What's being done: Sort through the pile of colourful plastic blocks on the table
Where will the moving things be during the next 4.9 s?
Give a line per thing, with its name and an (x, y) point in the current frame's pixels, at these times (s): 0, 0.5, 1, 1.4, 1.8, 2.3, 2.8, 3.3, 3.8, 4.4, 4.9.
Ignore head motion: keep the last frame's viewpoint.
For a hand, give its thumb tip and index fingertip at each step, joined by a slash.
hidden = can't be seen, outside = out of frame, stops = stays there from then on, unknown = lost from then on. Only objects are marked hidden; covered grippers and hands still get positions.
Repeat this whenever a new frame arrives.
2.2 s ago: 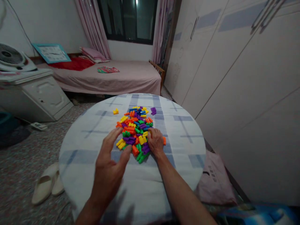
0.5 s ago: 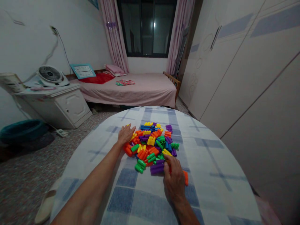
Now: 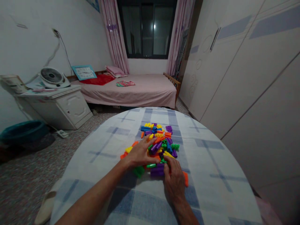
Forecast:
pile of colourful plastic blocks: (154, 148) (152, 149) (153, 151) (155, 153) (156, 155) (154, 155) (154, 153) (146, 151) (150, 150) (145, 151) (150, 153)
left hand: (157, 161)/(156, 138) (153, 149)/(156, 140) (134, 142)/(133, 138) (137, 138)/(139, 135) (138, 139)/(141, 136) (137, 138)/(141, 136) (137, 137)/(141, 134) (137, 136)/(140, 133) (134, 135)/(138, 133) (132, 135)/(136, 133) (129, 135)/(131, 132)
right hand: (167, 164)/(164, 157) (167, 164)/(165, 157) (177, 163)/(179, 155) (181, 161)/(185, 154) (181, 161)/(185, 157) (178, 146)/(180, 143) (168, 135)/(169, 133) (147, 141)/(146, 135) unknown

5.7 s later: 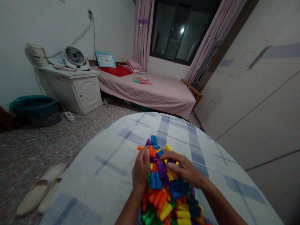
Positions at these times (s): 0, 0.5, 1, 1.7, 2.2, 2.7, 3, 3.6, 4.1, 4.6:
pile of colourful plastic blocks: (165, 184) (162, 183) (167, 199) (167, 194) (162, 189) (161, 187) (160, 186) (160, 188) stops
left hand: (146, 150)/(150, 146) (143, 150)/(140, 143) (152, 151)/(157, 149) (155, 153)/(155, 148) (147, 149)/(151, 148) (144, 148)/(148, 147) (142, 147)/(146, 146) (141, 148)/(146, 147) (141, 150)/(145, 150) outside/(151, 183)
right hand: (167, 161)/(161, 159) (148, 138)/(147, 139) (167, 177)/(161, 170) (174, 217)/(190, 191) (171, 186)/(174, 167) (179, 171)/(179, 161) (184, 153)/(181, 149) (195, 195)/(195, 182) (195, 211)/(195, 194) (197, 213)/(196, 196)

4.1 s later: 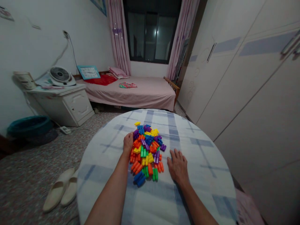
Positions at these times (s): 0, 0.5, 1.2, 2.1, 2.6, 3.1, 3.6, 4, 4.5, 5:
orange ribbed plastic block: hidden hidden (163, 166) (163, 166) (163, 166) (163, 166) (168, 156) (170, 139) (158, 147) (158, 146)
left hand: (131, 134)/(135, 134) (144, 170)/(139, 147) (151, 145)/(149, 135) (140, 148)/(139, 138) (140, 139)/(138, 135) (129, 136)/(131, 133) stops
right hand: (169, 159)/(170, 152) (170, 159)/(171, 152) (170, 159)/(171, 152) (170, 159)/(171, 152) (170, 159)/(171, 152) (168, 161)/(167, 157) (168, 159)/(169, 154) (166, 139)/(167, 137) (155, 149)/(154, 142) (157, 147)/(155, 144)

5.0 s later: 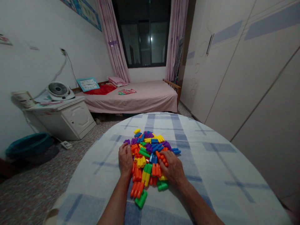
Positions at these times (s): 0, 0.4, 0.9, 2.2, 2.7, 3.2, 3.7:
orange ribbed plastic block: (162, 157) (163, 157) (162, 156) (195, 158) stops
small orange plastic block: (165, 150) (165, 150) (165, 150) (193, 146) stops
right hand: (161, 159)/(159, 155) (162, 159)/(160, 154) (163, 157)/(160, 154) (172, 152)/(170, 148) (161, 161)/(159, 157) (164, 158)/(162, 155) (172, 151)/(170, 148)

